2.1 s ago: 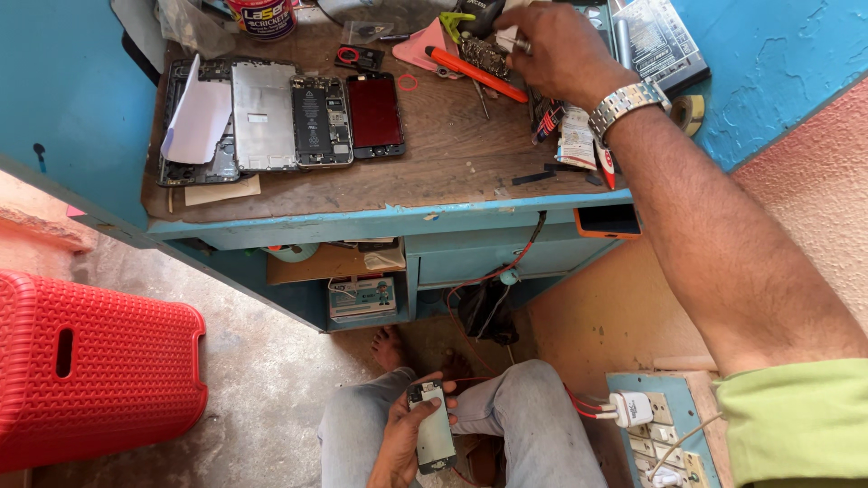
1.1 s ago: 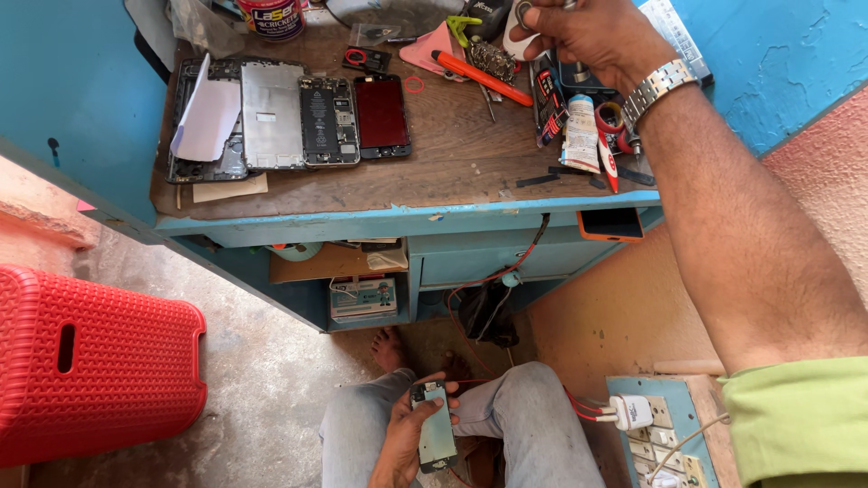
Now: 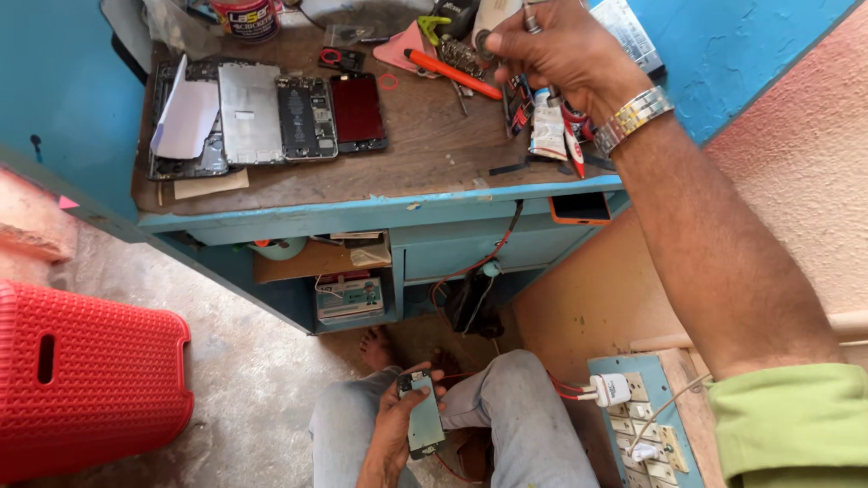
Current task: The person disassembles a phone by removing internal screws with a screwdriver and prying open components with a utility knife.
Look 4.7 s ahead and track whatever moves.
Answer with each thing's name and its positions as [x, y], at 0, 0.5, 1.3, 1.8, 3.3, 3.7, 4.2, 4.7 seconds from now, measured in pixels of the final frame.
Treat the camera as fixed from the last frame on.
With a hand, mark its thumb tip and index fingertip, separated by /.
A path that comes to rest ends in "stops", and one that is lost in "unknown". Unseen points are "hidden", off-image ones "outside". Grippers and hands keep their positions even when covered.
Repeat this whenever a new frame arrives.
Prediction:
silver precision screwdriver: [533, 27] [494, 64] [456, 92] [461, 94] [503, 81] [501, 80] [485, 86] [484, 86]
small dark round magnet: [484, 42] [450, 74] [436, 112] [432, 114] [446, 69] [448, 68] [458, 112] [458, 115]
right hand: [491, 43]/[497, 44] [452, 77]/[447, 68] [437, 111]/[444, 91] [445, 119]/[443, 99] [462, 66]/[458, 75] [465, 66]/[461, 73] [468, 122]/[468, 104] [471, 128]/[469, 108]

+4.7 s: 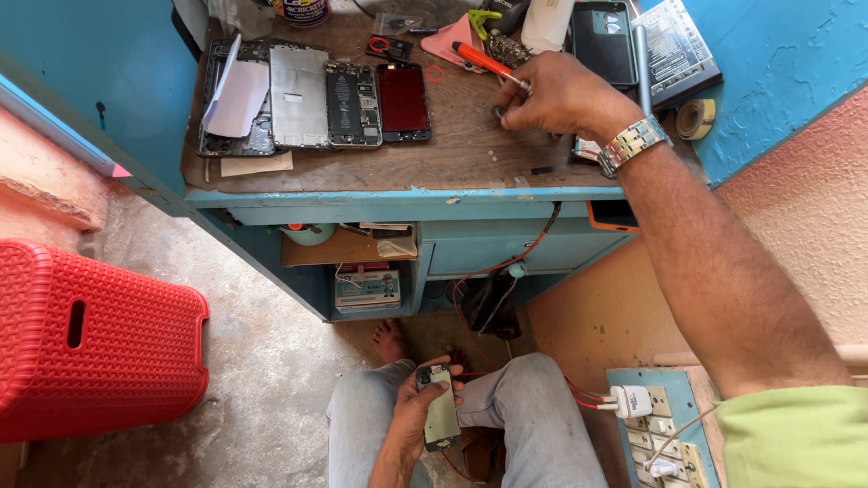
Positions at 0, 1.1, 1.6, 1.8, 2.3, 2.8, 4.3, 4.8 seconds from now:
phone screen assembly with metal backplate: [438, 408] [439, 406] [440, 407] [438, 406] [453, 391] [519, 459] [573, 442] [552, 421]
silver precision screwdriver: [525, 87] [505, 85] [521, 72] [499, 82] [585, 255] [592, 457] [607, 470] outside
small dark round magnet: [498, 113] [487, 110] [487, 95] [477, 102] [495, 84] hidden hidden hidden
left hand: [445, 384]/[449, 358] [445, 382]/[449, 356] [446, 383]/[450, 357] [445, 383]/[449, 357] [457, 365]/[460, 339] [528, 424]/[535, 399] [572, 432]/[600, 408] [550, 419]/[568, 381]
right hand: [508, 127]/[507, 108] [494, 118]/[497, 101] [494, 99]/[501, 95] [484, 110]/[493, 93] [542, 260]/[537, 260] [584, 471]/[577, 420] [592, 475]/[597, 456] outside/[600, 483]

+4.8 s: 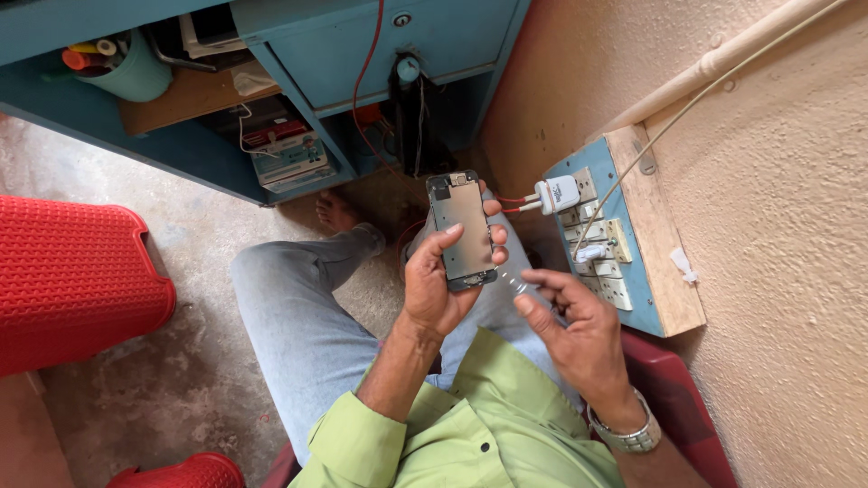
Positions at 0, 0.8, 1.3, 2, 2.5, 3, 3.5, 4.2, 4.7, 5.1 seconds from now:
phone screen assembly with metal backplate: [462, 230] [456, 233] [460, 235] [444, 243] [444, 244] [446, 247] [452, 248] [457, 250] [471, 263] [469, 264]
silver precision screwdriver: [538, 298] [535, 304] [528, 301] [540, 302] [530, 310] [523, 311] [517, 311] [519, 314] [513, 317] [506, 316]
left hand: [455, 227]/[477, 187] [445, 234]/[476, 190] [449, 241]/[480, 194] [420, 231]/[470, 196] [418, 231]/[472, 196] [422, 238]/[478, 198] [434, 247]/[483, 199] [443, 249]/[488, 200] [472, 262]/[485, 210] [468, 260]/[486, 219]
right hand: [522, 302]/[525, 279] [516, 305]/[525, 285] [508, 302]/[519, 285] [524, 303]/[530, 287] [513, 312]/[518, 294] [505, 314]/[512, 295] [499, 315]/[507, 297] [500, 316]/[505, 298] [491, 313]/[501, 314] [487, 313]/[493, 313]

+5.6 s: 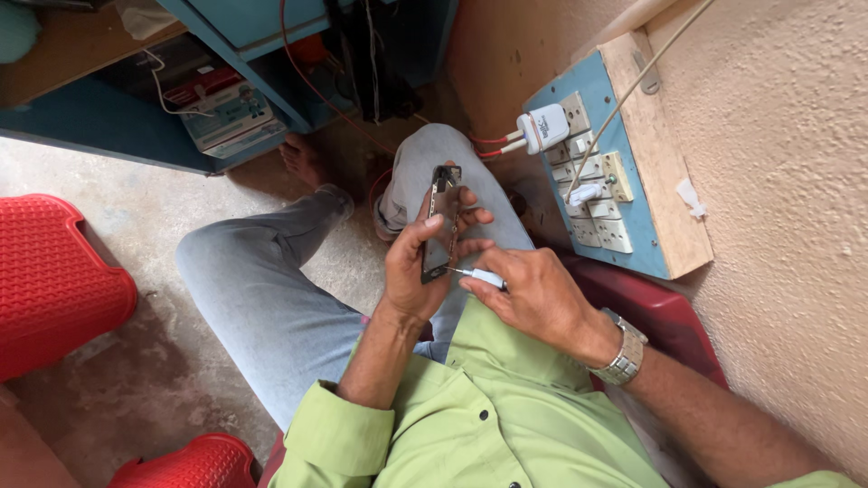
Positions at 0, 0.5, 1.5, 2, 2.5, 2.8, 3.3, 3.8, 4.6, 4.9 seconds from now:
phone screen assembly with metal backplate: [441, 224] [439, 228] [441, 227] [439, 227] [439, 225] [438, 227] [437, 227] [422, 224] [432, 231] [501, 357]
silver precision screwdriver: [486, 277] [468, 275] [478, 280] [479, 281] [480, 278] [476, 274] [475, 280] [528, 270] [520, 287] [551, 383]
left hand: [434, 218]/[458, 171] [431, 229]/[455, 173] [431, 231]/[454, 170] [428, 231]/[452, 170] [426, 229]/[450, 166] [428, 232]/[447, 165] [428, 231]/[446, 165] [393, 214]/[436, 171] [405, 218]/[451, 192] [475, 341]/[509, 322]
right hand: [467, 287]/[488, 276] [472, 292]/[475, 280] [464, 288]/[484, 272] [465, 290]/[489, 276] [462, 286]/[484, 275] [459, 285]/[478, 266] [467, 291]/[473, 274] [514, 281]/[517, 261] [514, 300]/[511, 282] [565, 394]/[555, 380]

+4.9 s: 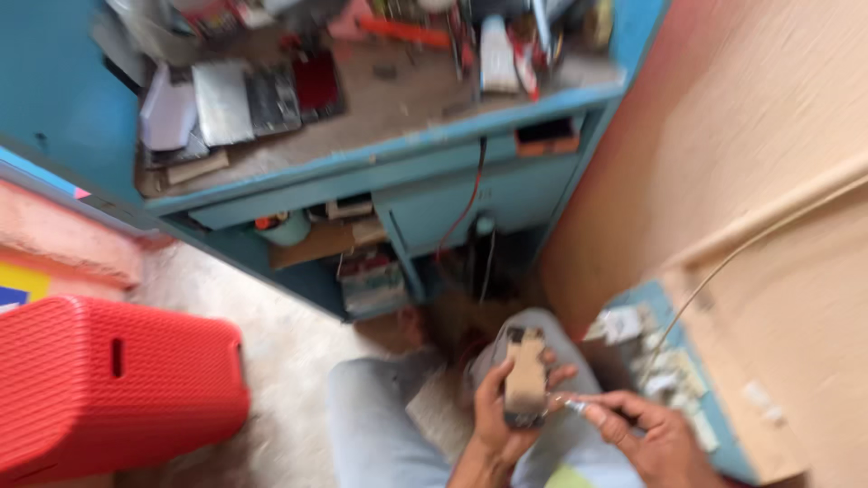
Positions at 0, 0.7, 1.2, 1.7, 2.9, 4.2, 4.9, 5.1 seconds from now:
phone screen assembly with metal backplate: [525, 377] [503, 312] [449, 233] [449, 237] [449, 239] [445, 240] [448, 240] [435, 260]
silver precision screwdriver: [575, 405] [560, 353] [538, 302] [534, 302] [536, 306] [535, 311] [537, 306] [549, 281]
left hand: [499, 359]/[533, 342] [484, 298]/[526, 287] [424, 214]/[473, 179] [424, 217]/[473, 182] [423, 223]/[476, 183] [419, 222]/[473, 184] [418, 228]/[468, 188] [412, 247]/[443, 216]
right hand: [589, 417]/[579, 403] [574, 367]/[571, 356] [524, 297]/[524, 284] [523, 298]/[523, 288] [523, 300]/[524, 288] [521, 306]/[522, 294] [530, 306]/[531, 295] [540, 286]/[538, 263]

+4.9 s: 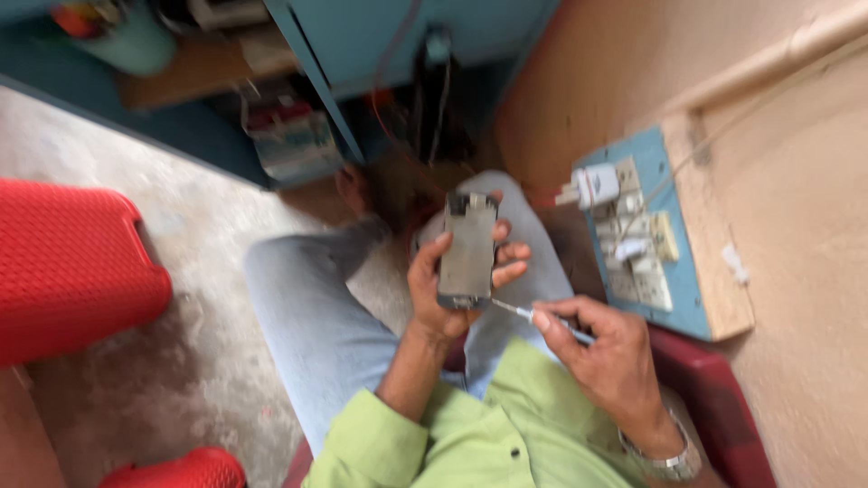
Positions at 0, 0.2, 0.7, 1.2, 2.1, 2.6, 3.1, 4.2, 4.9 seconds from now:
phone screen assembly with metal backplate: [468, 251] [452, 269] [431, 228] [435, 206] [397, 181] [401, 190] [409, 198] [390, 139] [380, 168]
silver precision screwdriver: [549, 321] [562, 298] outside outside outside stops
left hand: [442, 236]/[491, 204] [431, 254]/[462, 228] [427, 220]/[440, 193] [427, 196]/[444, 177] [373, 158]/[402, 141] [380, 161]/[404, 159] [388, 158]/[407, 145] [368, 155]/[398, 134] [348, 148]/[388, 123]
right hand: [541, 321]/[542, 310] [553, 302]/[551, 281] outside outside outside [241, 106]/[236, 87] [209, 82]/[175, 54] [234, 106]/[235, 91] [246, 293]/[228, 289]

